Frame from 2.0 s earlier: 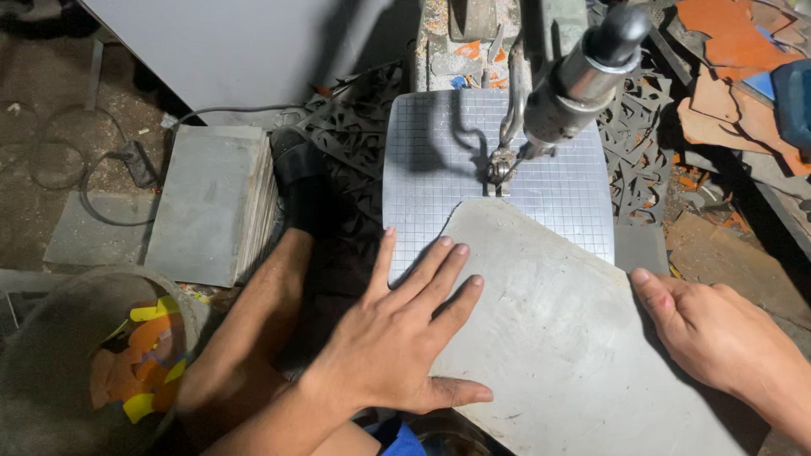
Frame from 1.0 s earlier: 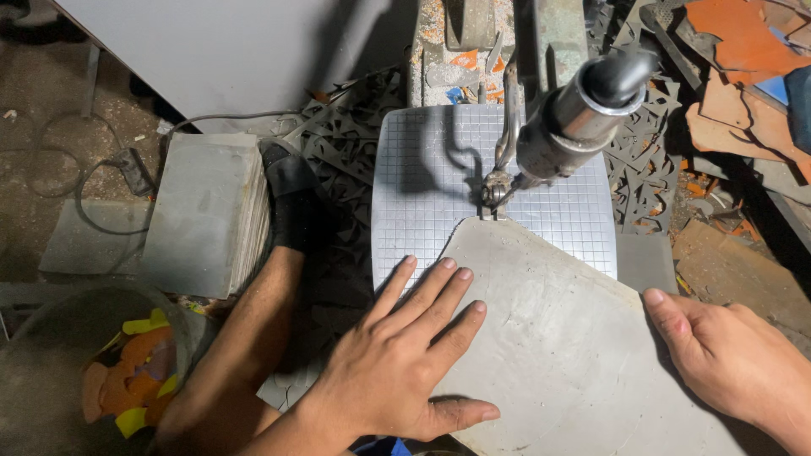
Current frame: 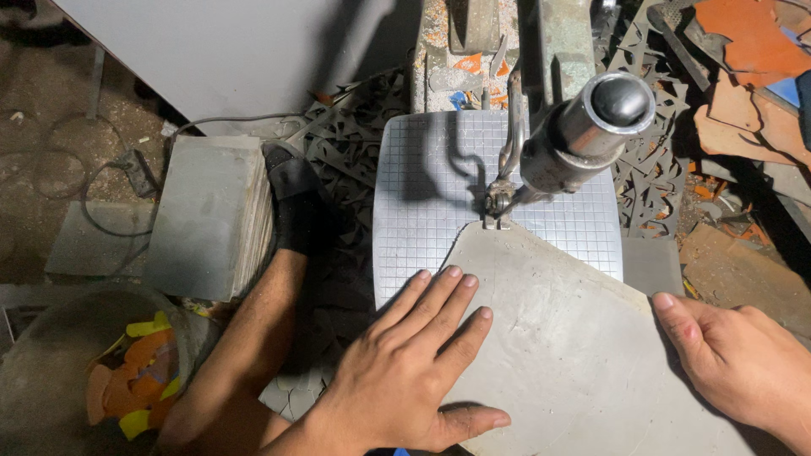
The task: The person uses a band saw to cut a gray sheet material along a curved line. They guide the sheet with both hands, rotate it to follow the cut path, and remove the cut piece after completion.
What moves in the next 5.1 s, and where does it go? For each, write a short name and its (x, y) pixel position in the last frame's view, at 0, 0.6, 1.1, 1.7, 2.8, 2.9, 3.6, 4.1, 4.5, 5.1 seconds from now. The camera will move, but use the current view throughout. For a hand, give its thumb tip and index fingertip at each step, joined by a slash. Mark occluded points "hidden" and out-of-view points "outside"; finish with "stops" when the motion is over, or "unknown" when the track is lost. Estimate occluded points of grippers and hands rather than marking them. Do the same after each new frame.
large gray sheet: (598, 367) (579, 351) (588, 349) (594, 345) (610, 340) (611, 339) (612, 326) (610, 320) (607, 311) (606, 298)
left hand: (503, 424)/(479, 317) (501, 404)/(475, 310) (482, 379)/(479, 306) (482, 372)/(480, 299) (481, 353)/(480, 283) (482, 350)/(480, 281) (480, 343)/(480, 272) (479, 334)/(478, 265) (481, 321)/(473, 248) (486, 304)/(462, 211)
right hand: (664, 307)/(660, 320) (616, 352)/(645, 294) (521, 424)/(495, 373) (516, 426)/(491, 363) (537, 408)/(497, 345) (540, 405)/(497, 344) (545, 399)/(497, 333) (541, 415)/(495, 326) (539, 426)/(493, 320) (541, 413)/(493, 309)

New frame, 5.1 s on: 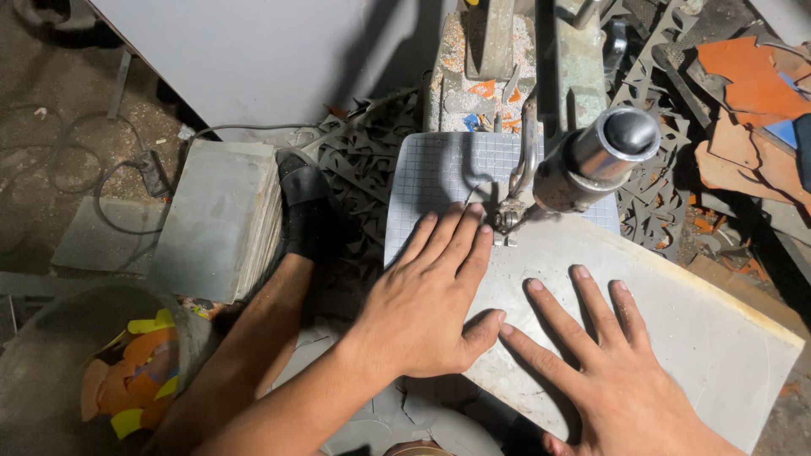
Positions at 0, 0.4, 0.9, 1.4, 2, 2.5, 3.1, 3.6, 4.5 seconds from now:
large gray sheet: (616, 319) (616, 311) (619, 286) (617, 266) (616, 261) (611, 244) (610, 226) (606, 212) (587, 179)
left hand: (498, 318)/(479, 227) (503, 309)/(480, 219) (515, 293)/(476, 210) (533, 282)/(468, 198) (482, 354)/(462, 267) (480, 340)/(464, 254) (484, 322)/(467, 238) (487, 312)/(469, 230) (501, 289)/(475, 208)
right hand: (545, 431)/(504, 324) (551, 422)/(506, 320) (570, 399)/(525, 305) (593, 378)/(554, 287) (550, 361)/(546, 287) (552, 347)/(548, 274) (559, 331)/(555, 260) (567, 316)/(562, 246) (576, 282)/(582, 229)

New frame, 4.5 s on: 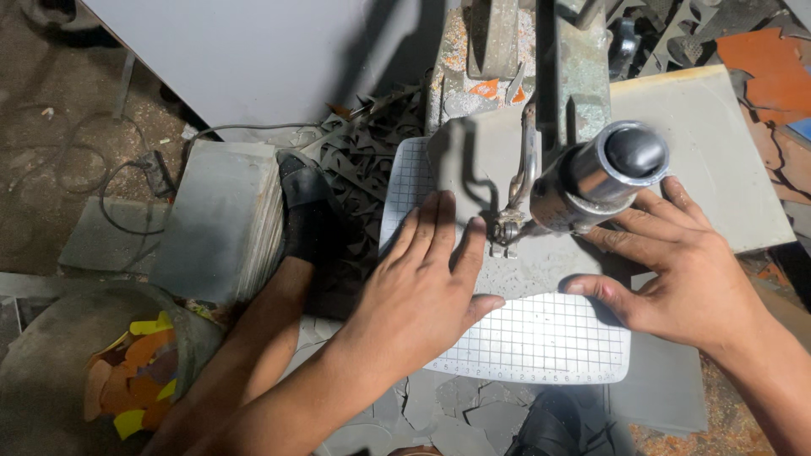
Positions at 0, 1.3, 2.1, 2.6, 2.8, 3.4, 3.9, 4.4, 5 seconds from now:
large gray sheet: (596, 187) (549, 133) (512, 112) (509, 104) (514, 99) (471, 106) (439, 125) (415, 139) (400, 147)
left hand: (502, 302)/(476, 218) (510, 265)/(469, 198) (467, 272)/(464, 226) (478, 280)/(478, 225) (480, 278)/(475, 235) (500, 278)/(496, 217) (502, 281)/(477, 219) (501, 275)/(466, 225) (434, 276)/(449, 245)
right hand: (582, 293)/(590, 237) (596, 224)/(607, 201) (588, 203)/(593, 184) (607, 129)/(610, 128) (622, 114)/(632, 112) (566, 122)/(567, 95) (555, 331)/(541, 282) (526, 325)/(519, 272) (525, 317)/(523, 265)

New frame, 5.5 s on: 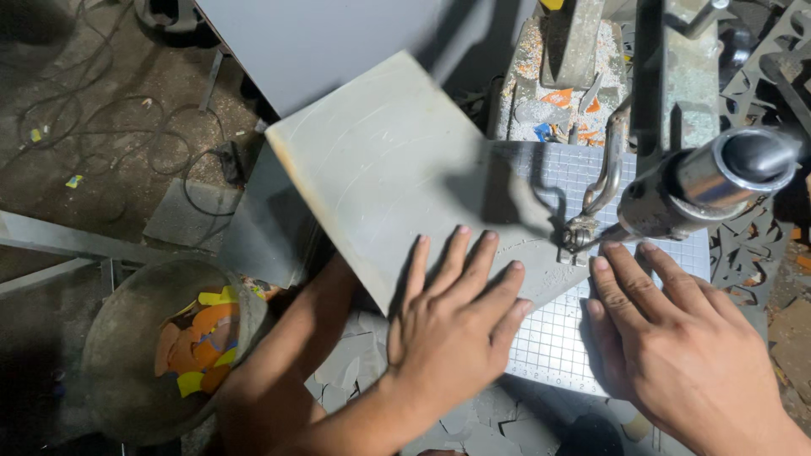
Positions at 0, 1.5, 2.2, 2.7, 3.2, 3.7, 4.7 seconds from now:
large gray sheet: (428, 203) (417, 193) (420, 174) (446, 167) (493, 171) (657, 203) (752, 327)
small curved gray piece: hidden hidden hidden hidden (520, 250) outside hidden
left hand: (524, 306)/(520, 271) (538, 288)/(533, 262) (534, 271)/(535, 244) (541, 284)/(545, 246) (499, 316)/(504, 266) outside (552, 361)/(550, 343)
right hand: (598, 315)/(605, 263) (598, 289)/(611, 263) (596, 275)/(607, 247) (617, 271)/(593, 222) (628, 271)/(647, 253) (617, 395)/(622, 348) (590, 388)/(609, 290)

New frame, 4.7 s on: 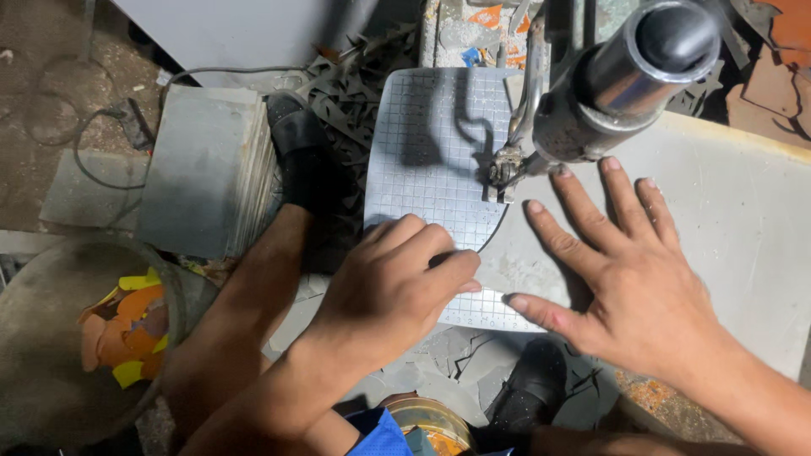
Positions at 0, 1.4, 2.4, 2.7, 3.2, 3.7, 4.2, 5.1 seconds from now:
large gray sheet: (659, 228) (650, 201) (649, 176) (648, 166) (645, 158) (660, 186) (647, 235) (640, 285)
left hand: (472, 289)/(470, 270) (470, 283)/(469, 253) (467, 258)/(475, 236) (472, 250)/(477, 228) (472, 231)/(477, 209) (470, 217)/(464, 199) (451, 181)/(450, 171) (464, 124)/(468, 125)
right hand: (514, 311)/(531, 211) (513, 292)/(523, 189) (525, 275)/(536, 181) (534, 264)/(546, 178) (527, 252)/(537, 167) (550, 267)/(561, 174) (546, 281)/(554, 172) (523, 243)/(563, 170)

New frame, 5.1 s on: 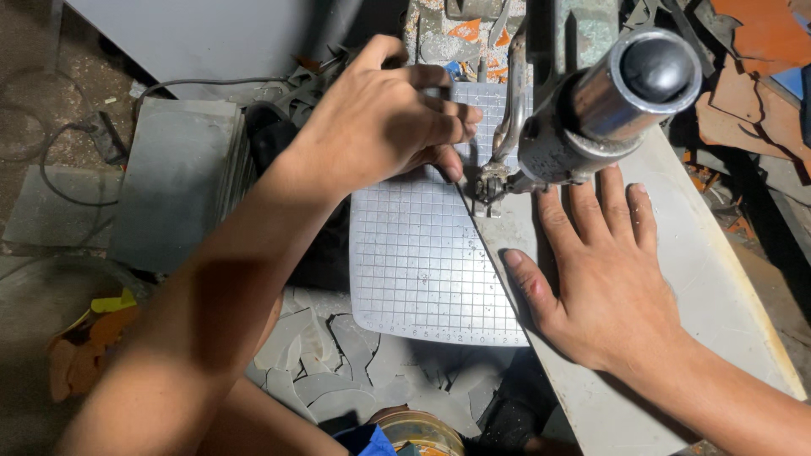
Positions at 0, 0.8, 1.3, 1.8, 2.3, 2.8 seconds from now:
large gray sheet: (627, 298) (571, 335) (406, 346) (411, 336) (410, 326) (404, 308)
left hand: (452, 141)/(456, 142) (451, 235)/(436, 220) (484, 444)/(454, 356) (488, 405)/(489, 344) (494, 395)/(506, 330) (495, 387)/(513, 314)
right hand: (513, 258)/(549, 185) (529, 284)/(561, 204) (515, 396)/(521, 310) (536, 363)/(517, 299) (541, 344)/(517, 279) (544, 318)/(524, 247)

